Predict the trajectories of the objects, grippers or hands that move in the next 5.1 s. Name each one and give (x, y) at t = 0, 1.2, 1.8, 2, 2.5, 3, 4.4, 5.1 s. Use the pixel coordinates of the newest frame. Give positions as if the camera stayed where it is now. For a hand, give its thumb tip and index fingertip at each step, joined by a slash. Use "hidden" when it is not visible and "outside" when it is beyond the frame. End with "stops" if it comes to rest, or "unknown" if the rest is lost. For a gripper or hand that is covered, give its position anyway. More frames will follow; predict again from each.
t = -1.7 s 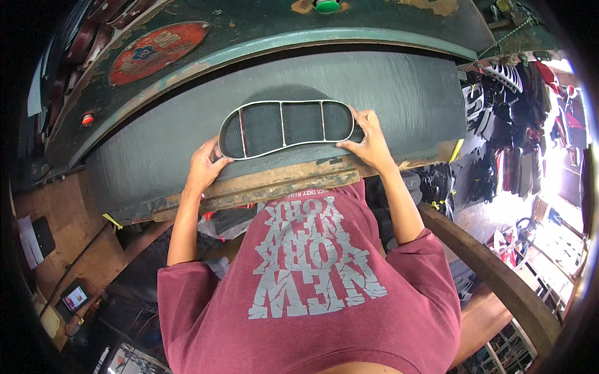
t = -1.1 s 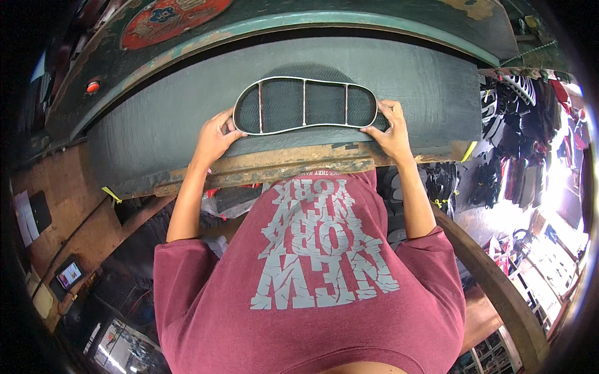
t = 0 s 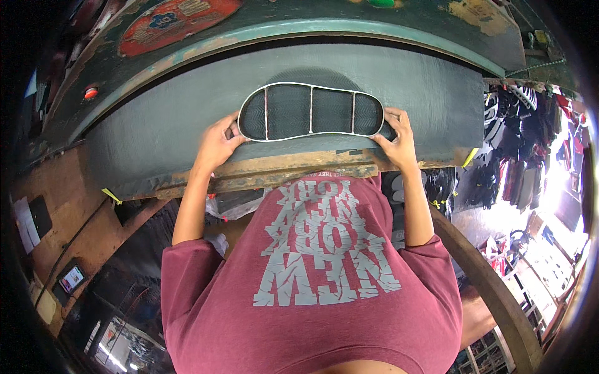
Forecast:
gray sliding press tray with wooden edge: (290, 112) (290, 112) (290, 112) (290, 112) (290, 112) (290, 112) (245, 176) (243, 166)
left hand: (244, 139)/(240, 112) (72, 126)/(57, 128) (86, 187)/(69, 181) (91, 200)/(75, 195) (102, 208)/(83, 203) (100, 202)/(85, 197) (253, 163)/(245, 156) (255, 146)/(246, 143)
right hand: (373, 137)/(381, 112) (428, 27)/(467, 14) (413, 96)/(492, 104) (410, 122)/(485, 126) (402, 135)/(471, 139) (404, 120)/(469, 124) (337, 153)/(345, 134) (339, 137)/(350, 117)

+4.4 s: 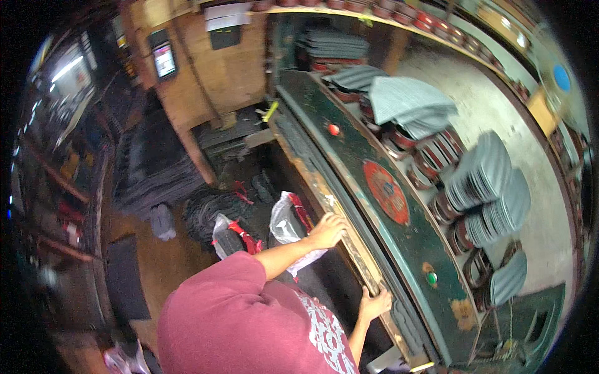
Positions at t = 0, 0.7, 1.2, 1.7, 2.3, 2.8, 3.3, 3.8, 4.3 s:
sole-shaped metal cutting die: (371, 267) (371, 267) (371, 267) (371, 267) (359, 292) (404, 328) (380, 311) (372, 302) (368, 301)
gray ribbed rubber sole piece: (371, 270) (371, 270) (371, 270) (371, 270) (358, 287) (398, 318) (375, 310) (368, 299) (365, 298)
gray rubber offcut with hole: (387, 269) (387, 269) (387, 269) (387, 269) (387, 269) (367, 283) (248, 290) (187, 170) hidden
gray sliding press tray with wooden edge: (348, 229) (352, 226) (343, 226) (316, 215) (296, 214) stops
left hand: (341, 235)/(346, 228) (350, 233)/(348, 227) (344, 237)/(344, 229) (317, 238)/(315, 240) (327, 232)/(330, 222) (337, 263)/(336, 251) (240, 233)/(241, 232) (168, 164)/(165, 162) (228, 208)/(231, 200)
right hand: (364, 289)/(381, 286) (370, 287)/(387, 285) (362, 292)/(380, 290) (342, 295)/(351, 290) (335, 287)/(338, 286) (401, 321)/(399, 319) (375, 298)/(375, 301) (359, 304)/(363, 298) (341, 323)/(343, 320)

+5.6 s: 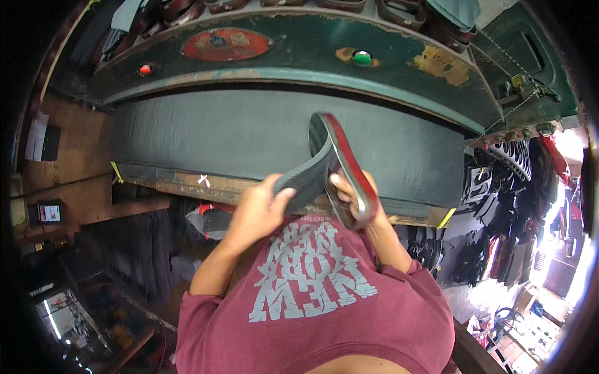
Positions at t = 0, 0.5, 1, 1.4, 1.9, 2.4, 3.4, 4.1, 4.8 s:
sole-shaped metal cutting die: (348, 168) (435, 179) (408, 158) (407, 158) (411, 158) stops
gray ribbed rubber sole piece: (312, 170) (316, 69) outside outside stops
gray curved rubber sheet: hidden hidden hidden hidden outside outside outside outside (224, 104)
left hand: (291, 195)/(285, 184) (139, 69)/(178, 22) outside outside (122, 17)/(122, 28) (116, 18)/(120, 21) (126, 11)/(129, 13) unknown
right hand: (334, 179)/(344, 186) (419, 188)/(422, 196) (374, 170)/(379, 165) (377, 167)/(380, 162) (382, 164)/(386, 160) (385, 162)/(389, 160) (384, 161)/(389, 159) (386, 160)/(391, 158) (388, 159)/(393, 158)

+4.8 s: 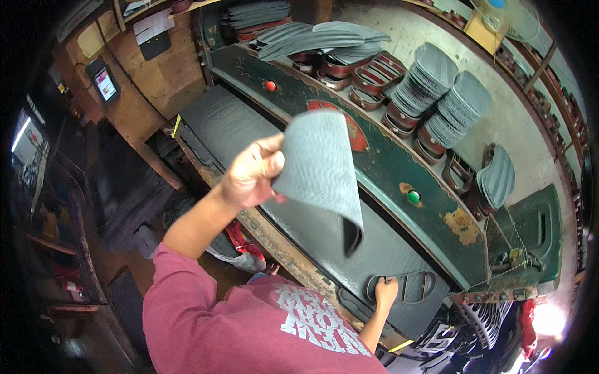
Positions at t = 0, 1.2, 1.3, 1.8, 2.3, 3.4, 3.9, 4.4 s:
gray curved rubber sheet: (323, 168) (329, 237) (329, 237) (328, 237) (323, 235) (297, 221) (297, 221) (296, 233)
gray curved rubber sheet: hidden (336, 18) (335, 30) (322, 3) (346, 38) hidden hidden hidden
dark striped rubber sheet: hidden hidden hidden hidden hidden (229, 248) (227, 249) (217, 245)
left hand: (274, 156)/(296, 140) (332, 23)/(310, 3) (339, 41)/(317, 20) outside (278, 52)/(265, 38) (214, 235)/(211, 231) (214, 237)/(213, 235) (203, 251)/(201, 245)
right hand: (382, 279)/(386, 281) (349, 280)/(351, 278) (347, 276)/(349, 274) (342, 281)/(344, 280) (328, 263)/(332, 259) (268, 213)/(270, 214) (264, 214)/(265, 214) (308, 214)/(307, 213)

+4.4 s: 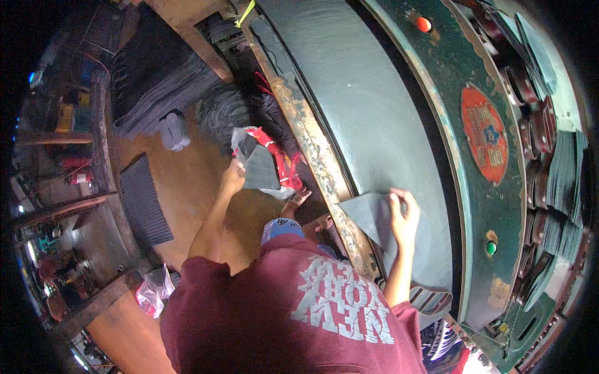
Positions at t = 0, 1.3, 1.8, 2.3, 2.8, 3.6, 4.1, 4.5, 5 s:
gray curved rubber sheet: (379, 224) (407, 244) (384, 232) (397, 216) (402, 227) (415, 219) (419, 220) (388, 241) (435, 255)
dark striped rubber sheet: (259, 168) (244, 173) (202, 137) (361, 229) (363, 238) (397, 216) (402, 217) (380, 237) (421, 244)
left hand: (241, 172)/(240, 163) (225, 174)/(223, 165) (179, 143)/(183, 126) (385, 289)/(388, 274) (373, 211)/(385, 189) (380, 188)/(383, 175) (374, 182)/(379, 171) (340, 219)/(352, 219) (428, 248)/(442, 246)
right hand: (393, 197)/(392, 193) (420, 266)/(440, 258) (417, 259)/(418, 267) (414, 261)/(404, 251) (384, 272)/(399, 259) (413, 259)/(422, 260) (418, 260)/(436, 265) (393, 268)/(406, 266) (433, 291)/(454, 282)

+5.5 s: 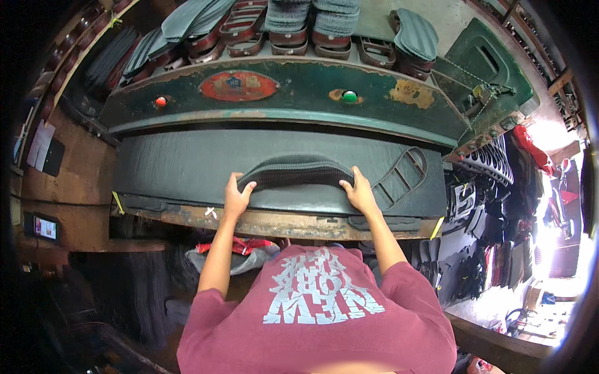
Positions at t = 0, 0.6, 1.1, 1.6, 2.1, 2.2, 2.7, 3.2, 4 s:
sole-shaped metal cutting die: (401, 178) (401, 178) (401, 178) (402, 173) (393, 182) (371, 172) (299, 170) (299, 174) (297, 176)
gray curved rubber sheet: (296, 163) (294, 180) (296, 176) (300, 176) stops
left hand: (254, 181)/(243, 177) (250, 182)/(240, 176) (248, 201)/(246, 186) (244, 196)/(243, 183) (225, 187)/(231, 183) (228, 181)/(235, 179) (248, 177)/(247, 176) (250, 200)/(245, 180) (252, 200)/(251, 177)
right hand: (341, 181)/(352, 168) (342, 191)/(353, 172) (343, 203)/(348, 186) (372, 181)/(384, 175) (392, 210)/(394, 206) (376, 215)/(382, 208) (327, 199)/(326, 196) (340, 206)/(351, 176) (344, 208)/(351, 185)

